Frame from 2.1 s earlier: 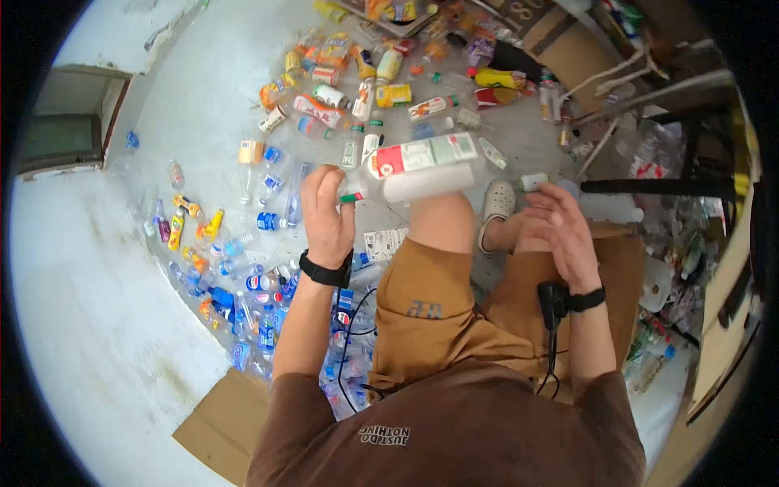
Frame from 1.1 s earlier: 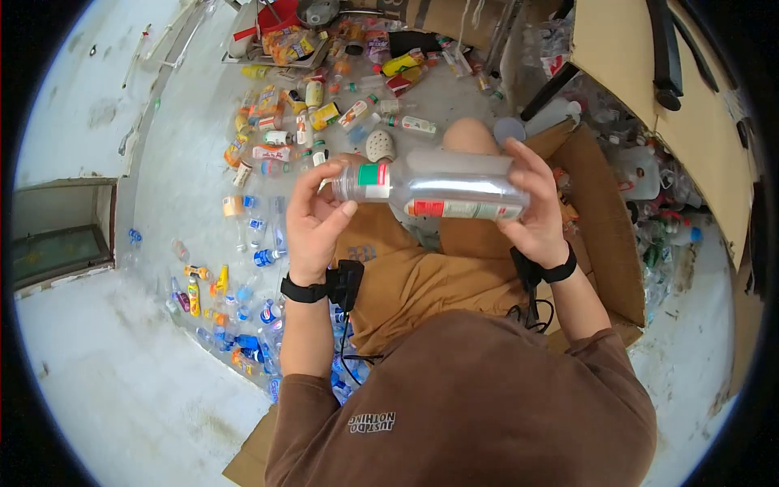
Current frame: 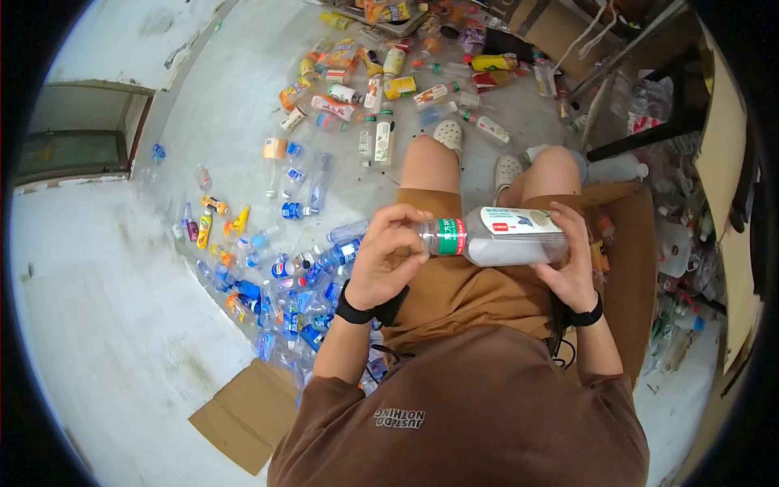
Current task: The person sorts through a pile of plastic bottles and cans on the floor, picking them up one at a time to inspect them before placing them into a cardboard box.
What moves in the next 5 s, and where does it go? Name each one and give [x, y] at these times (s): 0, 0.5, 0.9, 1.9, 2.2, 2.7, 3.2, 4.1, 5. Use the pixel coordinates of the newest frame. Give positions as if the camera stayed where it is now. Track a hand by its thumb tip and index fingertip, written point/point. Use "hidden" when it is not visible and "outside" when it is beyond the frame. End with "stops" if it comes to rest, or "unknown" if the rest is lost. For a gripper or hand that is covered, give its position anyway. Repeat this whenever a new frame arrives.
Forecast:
large clear bottle with red and white label: [497, 237] [478, 227] [557, 142] [546, 131] [538, 134] [572, 152] [659, 309] hidden hidden
large clear bottle with green and white label: [383, 140] [383, 140] [383, 140] [384, 125] [345, 119] [334, 161] [395, 145] [534, 243] [668, 378]
left hand: [424, 256]/[418, 252] [411, 242]/[405, 219] [374, 169]/[365, 158] [364, 144]/[382, 141] [320, 158]/[358, 141] [307, 219]/[337, 186] [353, 190]/[389, 165] [470, 280]/[472, 207] [430, 193]/[435, 171]
right hand: [540, 262]/[554, 215] [524, 258]/[535, 206] [577, 179]/[559, 180] [563, 154]/[551, 166] [562, 167]/[546, 168] [591, 200]/[565, 193] [651, 333]/[636, 314] [634, 273]/[621, 230] [654, 398]/[653, 393]

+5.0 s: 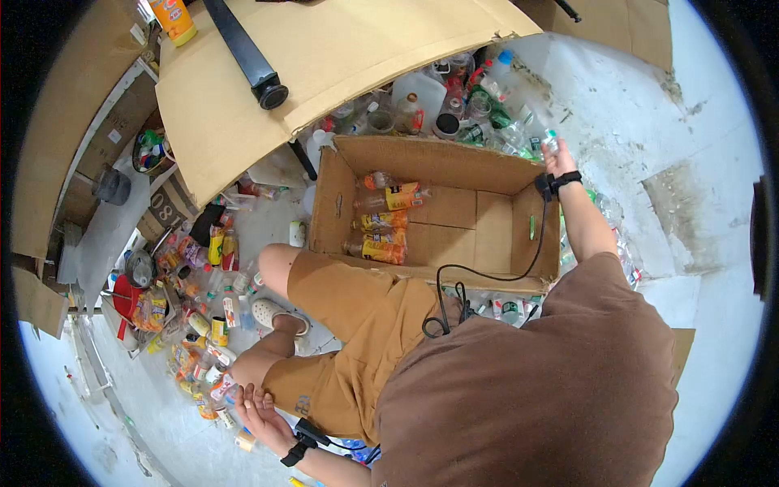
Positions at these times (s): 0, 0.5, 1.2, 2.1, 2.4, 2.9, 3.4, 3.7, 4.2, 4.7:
large clear bottle with green and white label: [534, 122] [504, 113] hidden hidden hidden hidden hidden hidden hidden hidden
small clear bottle with green neck band: [255, 381] [255, 381] [255, 381] [263, 380] [248, 376] [252, 369] [397, 181] [521, 111] hidden hidden
left hand: [245, 403]/[238, 388] [244, 432]/[235, 421] [294, 412]/[291, 409] [279, 379]/[273, 389] [260, 379]/[261, 379] [257, 396]/[226, 376] [264, 417]/[245, 410] [262, 416]/[248, 409] [271, 416]/[256, 412] [290, 381]/[285, 377]
right hand: [559, 136]/[554, 136] [451, 155]/[445, 156] [260, 290]/[260, 290] [248, 269]/[261, 269] [246, 276]/[255, 276] [251, 331]/[248, 311] [429, 174]/[422, 179] [538, 112]/[524, 112] [342, 222]/[337, 226] [239, 293]/[239, 297]

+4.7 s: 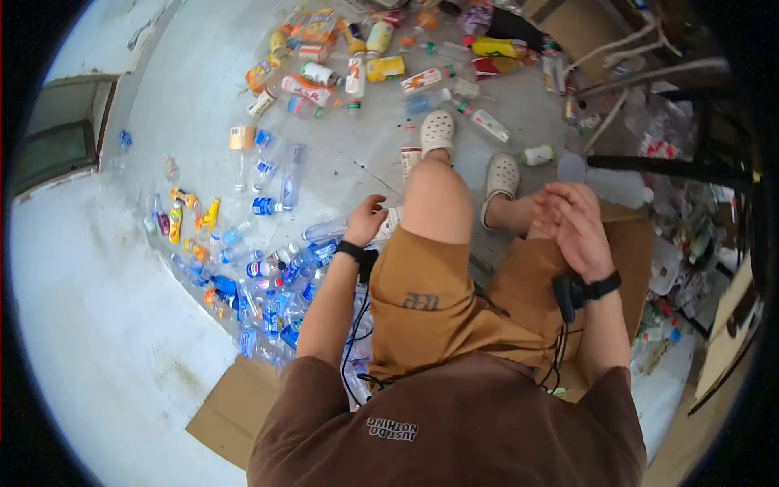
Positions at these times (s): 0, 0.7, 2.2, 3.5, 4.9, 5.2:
clear bottle with white and brown label: [410, 156] [407, 148] [582, 265] [561, 258] stops
large clear tea bottle with floral label: [488, 124] [488, 124] [488, 124] [488, 124] [468, 139] [453, 130]
left hand: [385, 212]/[383, 199] [416, 182]/[420, 167] [413, 317]/[413, 281] [473, 157]/[481, 130] [474, 79]/[479, 57] [471, 73]/[472, 47]
right hand: [566, 202]/[550, 189] [596, 168]/[565, 153] [572, 285]/[580, 275] [601, 201]/[594, 189] [509, 120]/[502, 83] [533, 155]/[529, 134]

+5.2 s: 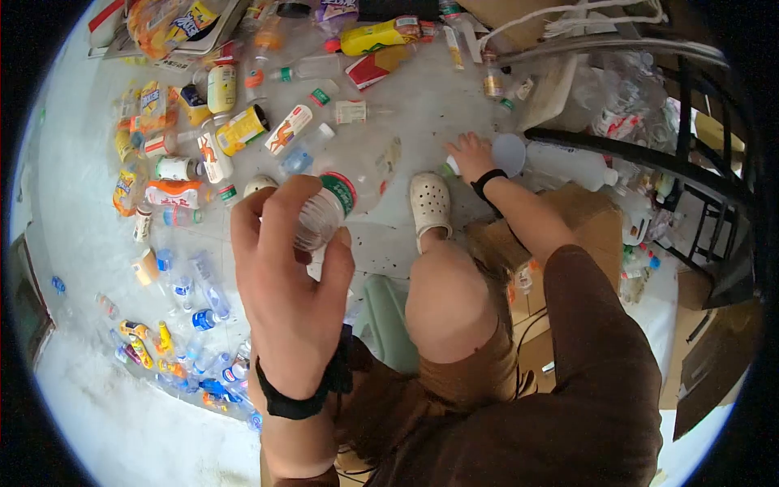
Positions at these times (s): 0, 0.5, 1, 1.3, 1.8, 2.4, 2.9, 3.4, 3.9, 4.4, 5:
large clear tea bottle with floral label: [351, 183] [349, 167] [311, 132] [252, 261] [299, 288] [489, 268] [630, 307] hidden hidden hidden hidden
small white bottle with lime green label: [456, 163] [452, 134] [600, 278] [586, 291] hidden hidden hidden hidden hidden hidden hidden
small clear bottle with green band and white label: [521, 91] [521, 91] [521, 91] [521, 91] [521, 91] [521, 91] [521, 91] [521, 91] [521, 91] [521, 91] [508, 109]
left hand: [331, 235]/[312, 184] [312, 246]/[287, 194] [297, 401]/[254, 373] [312, 483]/[280, 474] outside outside [402, 467]/[396, 451] [384, 451]/[379, 434] [367, 323]/[364, 275] [357, 298]/[356, 238] [372, 293]/[369, 232]
right hand: [460, 169]/[449, 143] [454, 145]/[456, 123] [647, 356]/[645, 315] [618, 317]/[606, 302] [620, 332]/[615, 319] [593, 402]/[591, 385] [640, 355]/[628, 342] [581, 342]/[573, 321] [516, 177]/[506, 172] [495, 112]/[510, 110] [501, 112]/[501, 119]

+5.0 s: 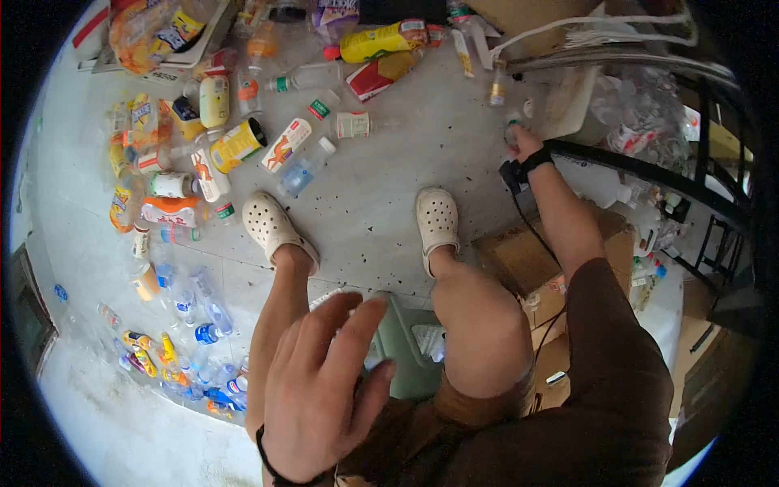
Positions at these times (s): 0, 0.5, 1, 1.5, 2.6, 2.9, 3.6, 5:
small clear bottle with green band and white label: [520, 119] [604, 262] [564, 269] [548, 257] hidden hidden hidden hidden
clear bottle with yellow ring and gold label: [497, 89] [497, 89] [497, 89] [497, 89] [497, 89] [497, 89] [497, 89] outside
small clear bottle with green cap and yellow-white label: [463, 52] [463, 52] [463, 52] [463, 52] [463, 52] [463, 52] [436, 87] hidden
left hand: [378, 364]/[374, 307] [384, 365]/[384, 331] outside outside [371, 354]/[370, 321] [356, 377]/[352, 337] [357, 338]/[350, 275] outside
right hand: [513, 123]/[513, 131] [599, 309]/[591, 299] [557, 301]/[560, 299] [545, 285]/[552, 276] [543, 203]/[533, 189] [488, 119]/[492, 109] [423, 115]/[433, 107] outside/[583, 451]

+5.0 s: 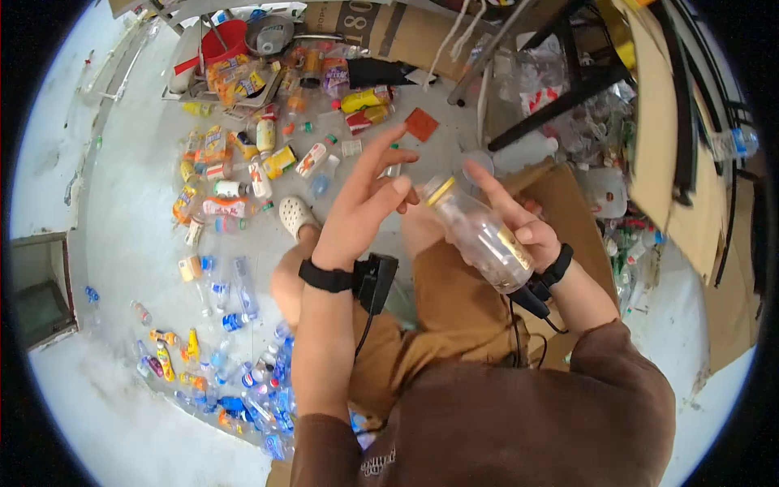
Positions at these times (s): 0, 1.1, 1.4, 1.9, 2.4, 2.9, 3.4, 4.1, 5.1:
clear bottle with yellow ring and gold label: [482, 239] [541, 229] [529, 219] [529, 219] [529, 219] [529, 219] [529, 219] [529, 219] hidden
small clear bottle with green cap and yellow-white label: hidden [377, 161] [377, 161] [377, 161] [377, 161] [380, 161] [492, 169] [529, 293] hidden
left hand: [406, 181]/[410, 147] [286, 380]/[278, 367] [305, 356]/[297, 341] [331, 203]/[335, 186] [306, 178]/[303, 163] [303, 179]/[300, 160] [296, 210]/[293, 195] [268, 384]/[259, 368] [289, 406]/[281, 394]
right hand: [521, 231]/[464, 174] [553, 234]/[553, 231] [533, 247]/[530, 248] [486, 177]/[479, 171] [385, 172]/[388, 155] [389, 155]/[398, 161] [513, 160]/[502, 162] [530, 288]/[528, 289] [504, 282]/[499, 283]

